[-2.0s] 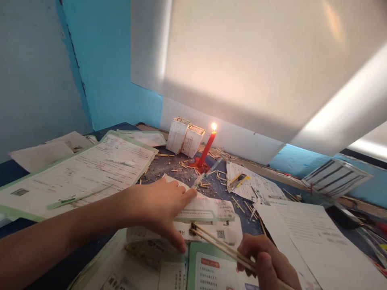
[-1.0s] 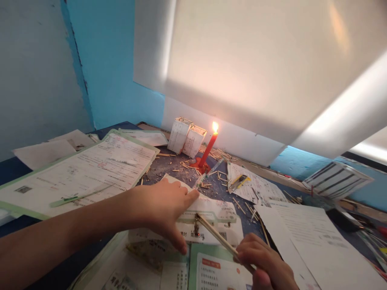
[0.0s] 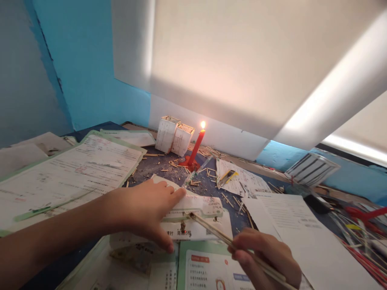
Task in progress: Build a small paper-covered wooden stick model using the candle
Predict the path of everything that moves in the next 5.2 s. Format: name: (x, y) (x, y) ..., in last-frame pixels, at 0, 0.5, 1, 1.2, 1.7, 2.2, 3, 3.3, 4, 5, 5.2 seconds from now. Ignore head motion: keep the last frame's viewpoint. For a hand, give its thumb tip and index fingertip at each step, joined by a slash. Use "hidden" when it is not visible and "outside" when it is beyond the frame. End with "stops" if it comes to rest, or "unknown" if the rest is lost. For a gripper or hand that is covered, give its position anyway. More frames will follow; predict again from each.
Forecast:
pair of long wooden sticks: (225, 239) (215, 243) (210, 248) (210, 248) (247, 249) (251, 257) (261, 273) (261, 274) (286, 278) (231, 285) (219, 287)
right hand: (236, 251)/(237, 254) (223, 255)/(222, 267) (216, 249)/(225, 272) (218, 249)/(228, 273) (251, 254)/(253, 277) unknown

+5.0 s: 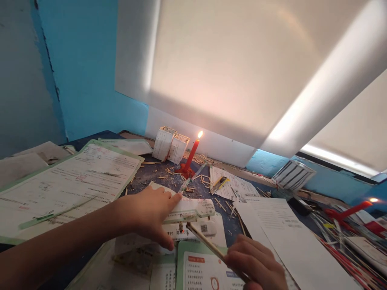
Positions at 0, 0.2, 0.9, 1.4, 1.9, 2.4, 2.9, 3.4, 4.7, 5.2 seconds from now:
paper-covered wooden stick model: (172, 224) (172, 224) (172, 222) (167, 215) (163, 231) (152, 240) (163, 241) (163, 238) (157, 235) (173, 232)
pair of long wooden sticks: (220, 243) (211, 244) (224, 243) (241, 279) hidden hidden hidden hidden hidden hidden
printed paper strip: (164, 273) (164, 273) (164, 273) (164, 273) (164, 273) (184, 270) (184, 202) (173, 207) (167, 209) (184, 210)
left hand: (172, 250)/(182, 198) (171, 248)/(181, 197) (171, 247)/(181, 197) (177, 223)/(173, 194) (168, 243)/(175, 202) outside/(209, 227) (160, 206)/(153, 205) (153, 208)/(148, 197) (149, 213)/(147, 206) (172, 249)/(186, 226)

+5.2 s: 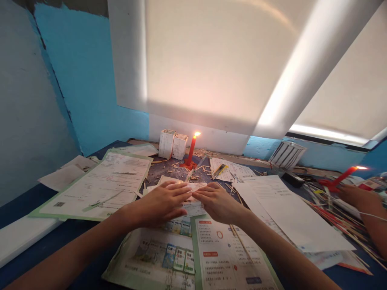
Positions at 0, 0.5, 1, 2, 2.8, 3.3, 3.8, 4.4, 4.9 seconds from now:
paper-covered wooden stick model: (184, 201) (189, 203) (188, 200) (181, 204) (194, 195) (194, 192) (198, 197) (176, 191) (184, 197)
left hand: (185, 210)/(193, 197) (186, 219)/(192, 198) (182, 212)/(186, 189) unknown
right hand: (201, 203)/(190, 199) (198, 219)/(192, 199) (203, 209)/(198, 188) (188, 214)/(200, 181) (194, 203)/(213, 181) (198, 198)/(214, 177) (201, 201)/(210, 180) (187, 194)/(159, 193) (199, 191)/(172, 187)

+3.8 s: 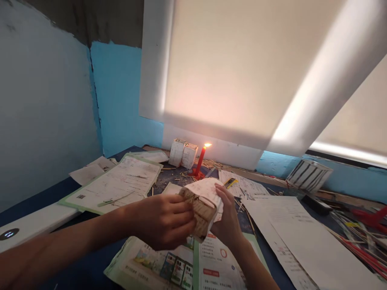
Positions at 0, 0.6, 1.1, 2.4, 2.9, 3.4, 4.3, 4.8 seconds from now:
paper-covered wooden stick model: (202, 205) (182, 197) (190, 204) (192, 196) (178, 185) (178, 185) (178, 189) (178, 189)
left hand: (189, 235)/(194, 233) (174, 224)/(193, 213) (202, 241)/(195, 220) (194, 229)/(201, 212) (190, 212)/(185, 201) (193, 213)/(187, 200) (216, 263)/(222, 250) (205, 262)/(213, 249)
right hand: (206, 212)/(216, 190) (192, 202)/(167, 198) (205, 201)/(179, 193) (204, 198)/(177, 195) (226, 190)/(221, 187) (244, 249)/(255, 266) (273, 233)/(267, 227) (270, 222)/(266, 223)

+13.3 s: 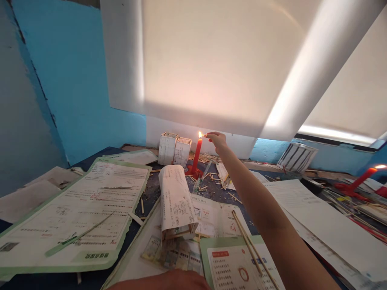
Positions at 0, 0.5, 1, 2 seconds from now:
paper-covered wooden stick model: (178, 201) (178, 201) (180, 198) (190, 197)
small glue stick piece: (205, 136) (214, 149) (228, 229) (238, 225)
right hand: (205, 136)/(207, 135) (216, 151)/(219, 152) (233, 229)/(235, 226) (246, 231)/(248, 233)

